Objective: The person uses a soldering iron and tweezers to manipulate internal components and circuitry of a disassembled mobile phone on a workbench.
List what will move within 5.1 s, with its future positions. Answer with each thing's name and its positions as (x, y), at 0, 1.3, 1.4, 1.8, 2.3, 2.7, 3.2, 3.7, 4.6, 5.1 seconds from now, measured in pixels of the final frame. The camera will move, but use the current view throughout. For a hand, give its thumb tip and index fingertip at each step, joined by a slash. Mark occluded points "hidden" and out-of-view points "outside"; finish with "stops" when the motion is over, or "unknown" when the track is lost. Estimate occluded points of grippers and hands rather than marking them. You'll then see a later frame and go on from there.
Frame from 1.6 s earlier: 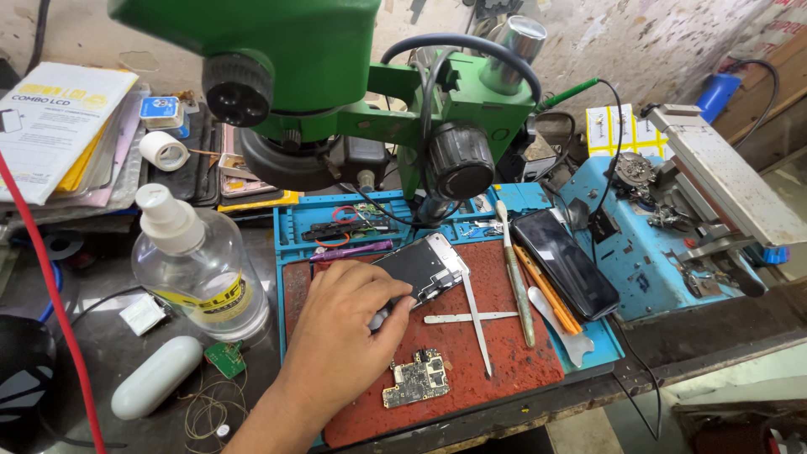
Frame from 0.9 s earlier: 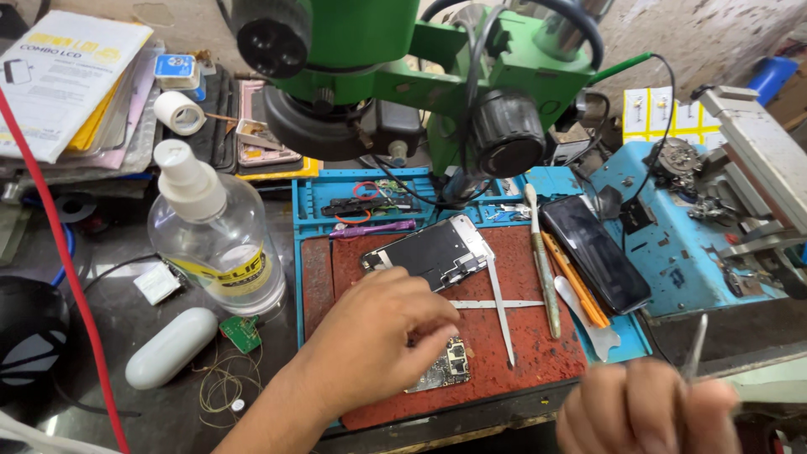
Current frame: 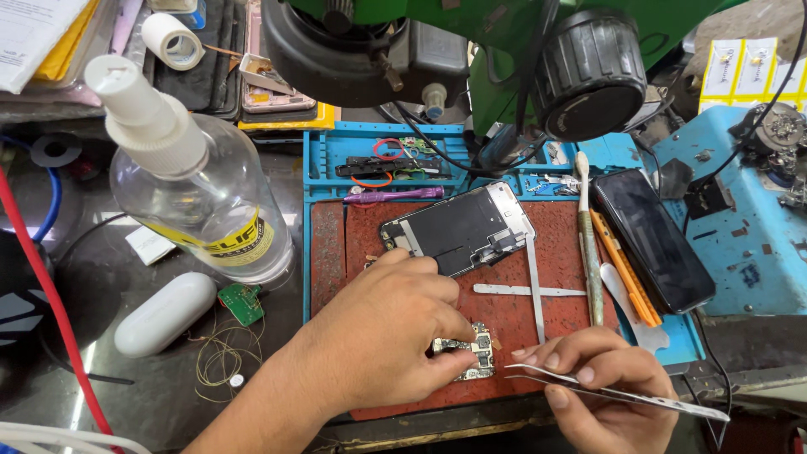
curved metal tweezers: (615, 393) (585, 424) (584, 421) (581, 418) (581, 421) (654, 354) (569, 259) stops
green soldering iron: outside outside outside outside outside outside outside outside outside (620, 446)
left hand: (468, 368)/(463, 348) (463, 362)/(455, 351) (463, 361)/(452, 351) (464, 361)/(447, 352) (463, 358)/(447, 352) (466, 360)/(451, 352) (468, 366)/(465, 353) (469, 378)/(471, 354) (470, 390)/(475, 327) (470, 388)/(466, 331)
right hand: (553, 383)/(583, 372) (518, 392)/(548, 403) (519, 388)/(548, 400) (520, 379)/(547, 394) (520, 381)/(548, 395) (626, 358)/(636, 300) (604, 236)/(622, 205) outside outside (597, 442)/outside

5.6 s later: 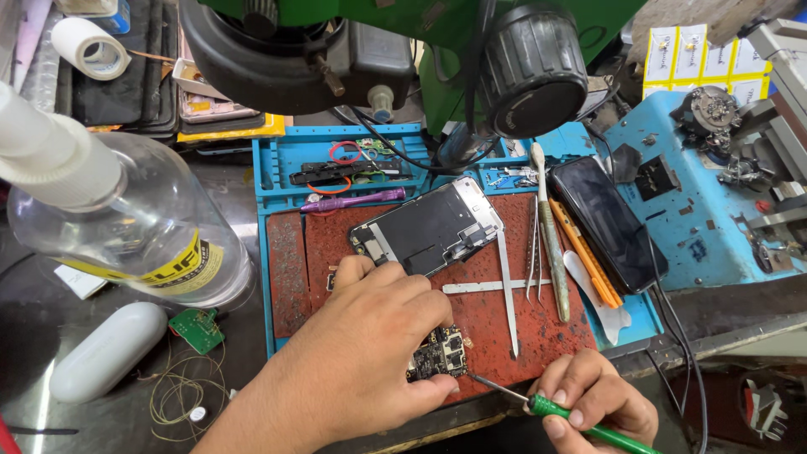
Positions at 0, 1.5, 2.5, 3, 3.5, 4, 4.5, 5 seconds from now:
green soldering iron: (565, 416) (562, 417) (561, 419) (561, 419) (561, 420) (561, 420) (564, 419) (532, 434)
left hand: (447, 393)/(442, 339) (446, 395)/(435, 337) (446, 396)/(436, 336) (445, 397)/(437, 336) (446, 398)/(434, 337) (445, 396)/(437, 336) (445, 375)/(435, 347) (446, 367)/(445, 342)
right hand: (547, 407)/(574, 419) (546, 408)/(571, 418) (544, 406)/(572, 417) (544, 406)/(571, 419) (543, 407)/(572, 420) (545, 407)/(573, 420) (553, 407)/(578, 418) (526, 424)/(551, 432)

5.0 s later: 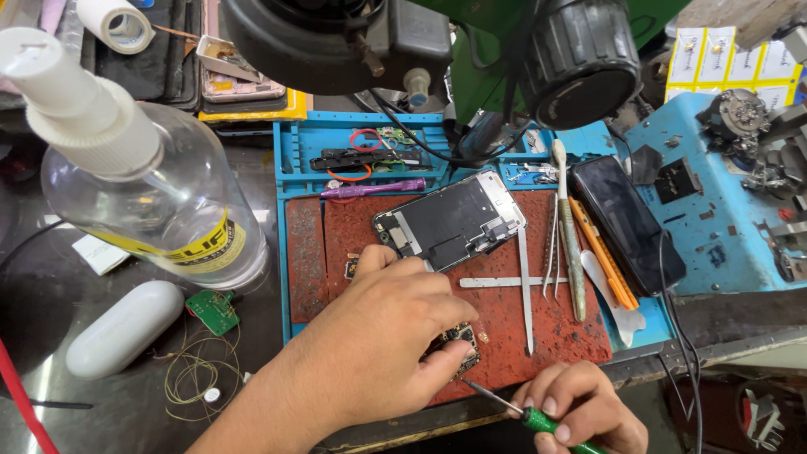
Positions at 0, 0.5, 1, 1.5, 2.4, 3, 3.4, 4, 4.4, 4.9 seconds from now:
green soldering iron: (555, 430) (543, 430) (542, 432) (542, 432) (534, 436) (538, 434) (541, 432) stops
left hand: (466, 359)/(464, 334) (458, 360)/(448, 342) (455, 358)/(444, 342) stops
right hand: (539, 421)/(564, 429) (523, 421)/(551, 431) (523, 421)/(549, 432) (523, 423)/(548, 432) (515, 427)/(540, 435) (518, 423)/(543, 432) (521, 425)/(546, 433) (522, 421)/(549, 431) (525, 414)/(549, 426) (522, 413)/(548, 423)

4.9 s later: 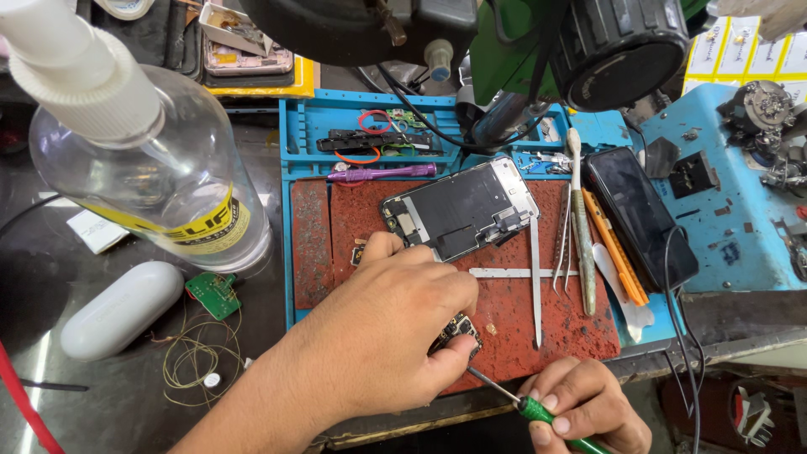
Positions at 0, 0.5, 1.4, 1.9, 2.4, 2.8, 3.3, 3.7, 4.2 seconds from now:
green soldering iron: (551, 421) (550, 423) (550, 427) (548, 431) (545, 434) (542, 436) stops
right hand: (531, 407)/(558, 418) (533, 409)/(559, 421) (532, 415)/(559, 427) (529, 422)/(557, 433) (525, 423)/(553, 434) (521, 427)/(551, 437) stops

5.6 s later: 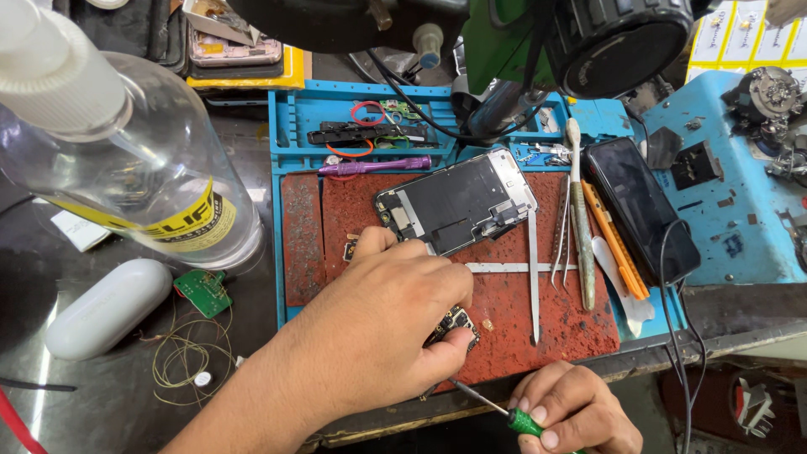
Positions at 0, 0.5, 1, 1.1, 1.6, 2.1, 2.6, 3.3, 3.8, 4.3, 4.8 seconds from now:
green soldering iron: (538, 431) (540, 431) (540, 430) (539, 430) (540, 431) (539, 430) (542, 428) (542, 427) (543, 427) (543, 427) (552, 417)
right hand: (515, 421)/(545, 433) (516, 419)/(548, 431) (515, 417)/(549, 432) (514, 417)/(548, 432) (514, 418)/(548, 433) (513, 415)/(546, 430) (516, 415)/(550, 430) (518, 414)/(550, 430) (520, 413)/(552, 428) (521, 416)/(553, 429) (544, 423)/(564, 423)

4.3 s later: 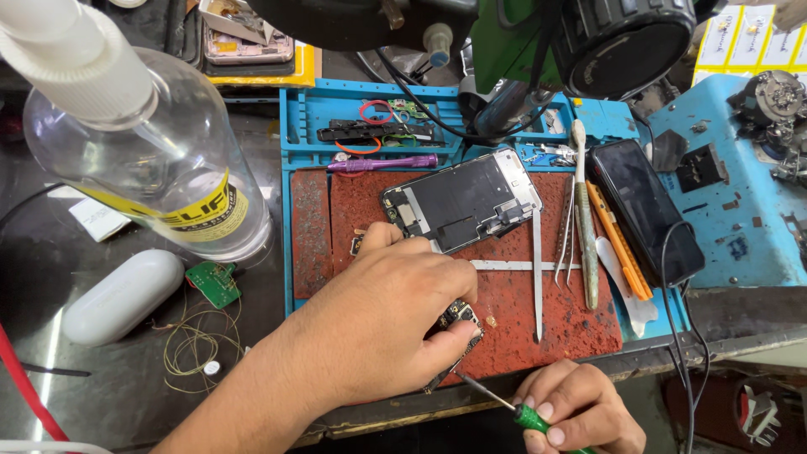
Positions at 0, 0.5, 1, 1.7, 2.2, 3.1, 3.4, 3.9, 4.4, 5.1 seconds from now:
phone circuit board: (455, 335) (462, 333) (458, 332) (457, 331) (456, 332) (456, 331) (456, 332) (465, 339) (485, 322) (485, 327)
green soldering iron: (545, 428) (554, 418) (548, 419) (568, 440) (609, 423) (605, 424) (631, 404) (680, 372) (486, 221) (451, 223)
right hand: (522, 417)/(555, 430) (546, 423)/(566, 424) (536, 421)/(558, 422) (572, 444)/(586, 434) (604, 408)/(614, 421) (586, 430)/(599, 426) (634, 388)/(631, 400) (666, 370)/(684, 357) (481, 240)/(488, 215) (445, 241)/(445, 221)

